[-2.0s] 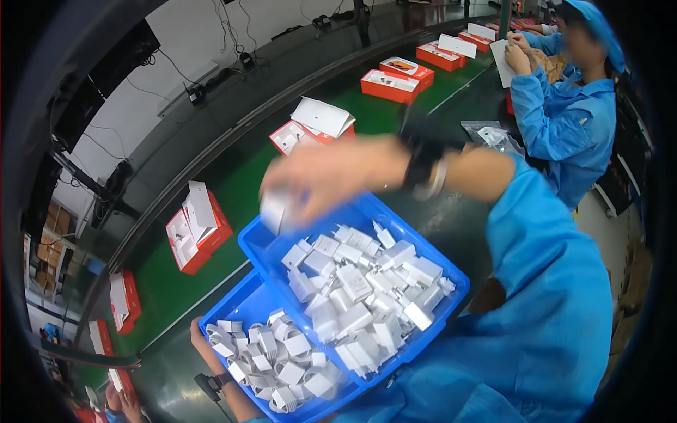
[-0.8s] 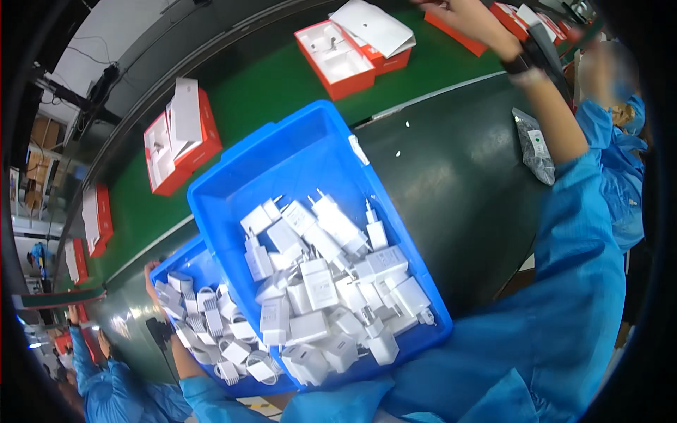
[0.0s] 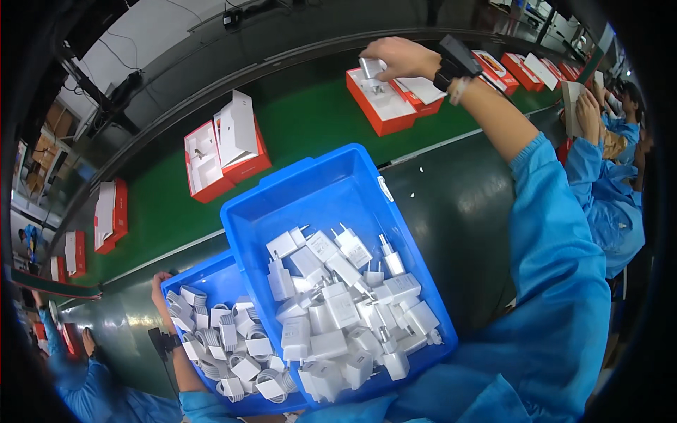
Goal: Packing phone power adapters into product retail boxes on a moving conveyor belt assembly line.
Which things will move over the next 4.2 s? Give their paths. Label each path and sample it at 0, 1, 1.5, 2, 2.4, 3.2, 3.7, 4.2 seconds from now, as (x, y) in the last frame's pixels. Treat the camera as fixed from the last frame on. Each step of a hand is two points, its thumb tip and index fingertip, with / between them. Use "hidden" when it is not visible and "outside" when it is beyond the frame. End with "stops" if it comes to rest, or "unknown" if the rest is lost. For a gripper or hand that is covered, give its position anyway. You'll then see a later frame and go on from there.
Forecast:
coiled white cable: (222, 318) (235, 299) (267, 156) (433, 91) hidden hidden hidden hidden
white power adapter: (352, 247) (352, 247) (352, 247) (352, 247) (352, 247) (322, 242) (315, 221) (300, 81)
right hand: (378, 79)/(361, 58) (255, 322)/(242, 312) (270, 158)/(259, 139) (433, 85)/(434, 85) (424, 83)/(435, 84) (329, 246)/(317, 225) (325, 233)/(307, 198) (298, 86)/(291, 66)

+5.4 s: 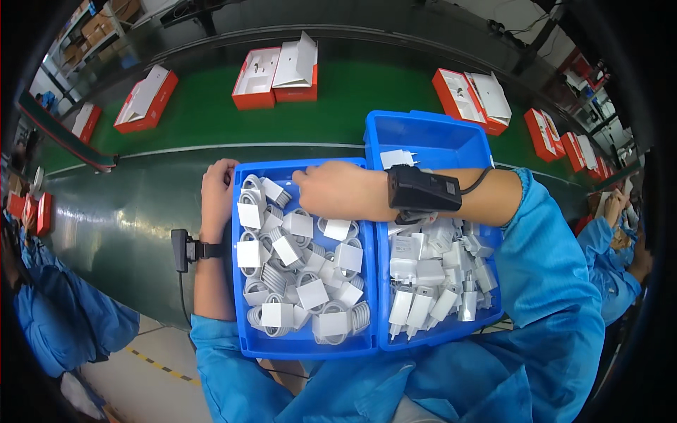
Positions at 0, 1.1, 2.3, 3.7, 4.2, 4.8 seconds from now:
white power adapter: (405, 198) (405, 198) (409, 164) (359, 61) hidden hidden
coiled white cable: (275, 191) (275, 191) (275, 191) (275, 191) (266, 189) (280, 177)
right hand: (323, 204)/(322, 199) (487, 124)/(483, 112) (411, 180)/(402, 155) (357, 64)/(357, 63) (280, 199)/(277, 193) (306, 195)/(307, 187)

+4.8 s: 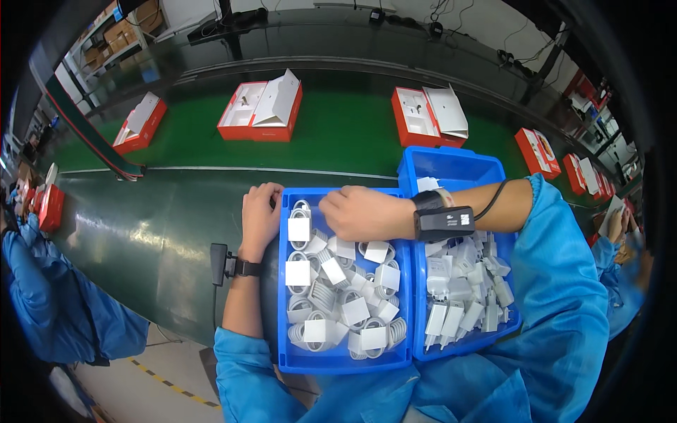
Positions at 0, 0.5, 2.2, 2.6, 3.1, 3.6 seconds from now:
coiled white cable: (323, 203) (435, 106) (454, 127) (456, 128) hidden hidden
left hand: (282, 197)/(282, 195) (277, 198)/(279, 197) (274, 208)/(272, 197) (273, 208)/(270, 199) (273, 196)/(274, 194) (275, 197)/(276, 194)
right hand: (347, 222)/(348, 214) (438, 113)/(435, 101) (453, 130)/(450, 123) (458, 133)/(455, 125) (387, 216)/(373, 208) (381, 247)/(370, 240)

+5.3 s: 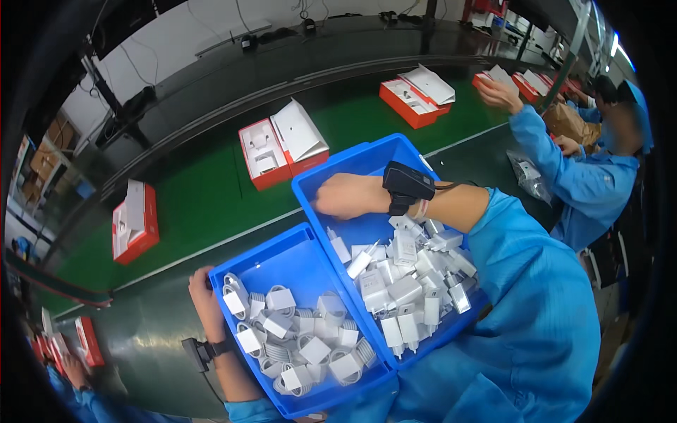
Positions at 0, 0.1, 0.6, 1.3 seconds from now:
white power adapter: (318, 205) (325, 206) (355, 211) (338, 185)
right hand: (339, 216)/(330, 205) (338, 210)/(326, 202) (361, 208)/(343, 200) (351, 189)/(330, 169)

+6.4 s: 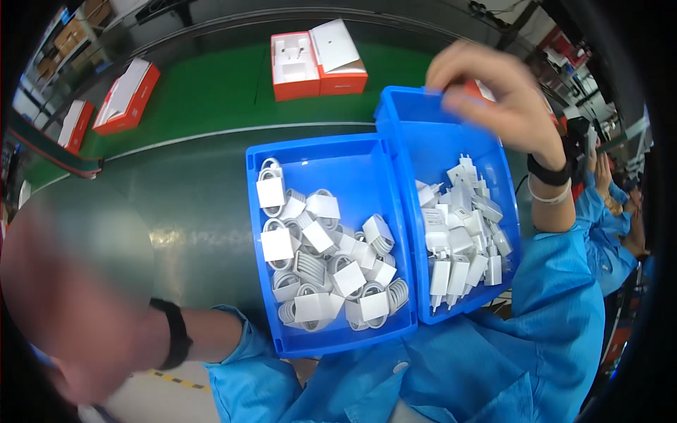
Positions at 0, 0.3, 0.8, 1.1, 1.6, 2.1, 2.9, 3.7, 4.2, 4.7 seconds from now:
white power adapter: hidden (463, 200) (454, 161) (431, 153) (440, 152) (360, 29) hidden hidden hidden hidden
coiled white cable: (323, 206) (323, 206) (323, 206) (323, 206) (323, 206) (323, 206) (323, 206) (362, 77) (413, 76) (434, 75)
right hand: (457, 111)/(437, 88) (476, 219)/(454, 198) (456, 160)/(452, 145) (441, 144)/(439, 139) (447, 162)/(435, 134) (363, 37)/(346, 16) (349, 51)/(335, 48) (373, 86)/(359, 63) (416, 89)/(412, 78) (438, 66)/(431, 60)

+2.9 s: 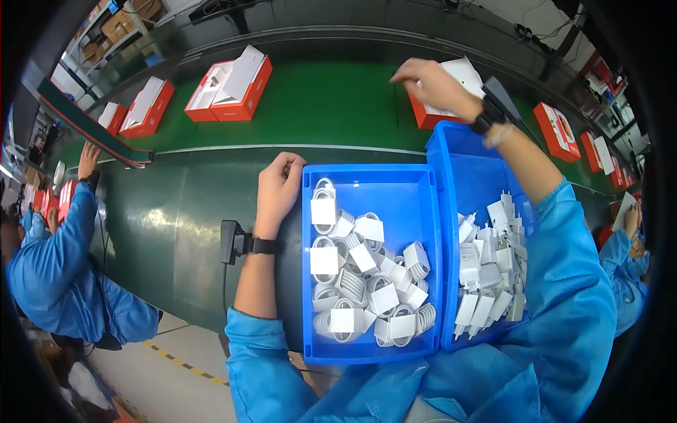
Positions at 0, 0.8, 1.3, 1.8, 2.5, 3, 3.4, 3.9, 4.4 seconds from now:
coiled white cable: (368, 229) (418, 113) (464, 111) (483, 113) hidden hidden hidden hidden hidden
blue bin of power adapters: (482, 235) (482, 235) (482, 235) (482, 235) (482, 235) (482, 235) (482, 235) (491, 248) (484, 236)
left hand: (299, 161)/(300, 165) (297, 162)/(299, 165) (294, 164)/(298, 167) (295, 160)/(298, 164) (288, 167)/(289, 171) (293, 174)/(292, 172) (290, 173)/(290, 173) (285, 182)/(282, 174) (290, 195)/(285, 182)
right hand: (407, 83)/(394, 79) (428, 122)/(417, 99) (466, 123)/(463, 112) (488, 104)/(481, 97) (481, 112)/(477, 115) (479, 115)/(475, 116) (482, 121)/(479, 125) (519, 171)/(520, 143) (527, 170)/(520, 158)

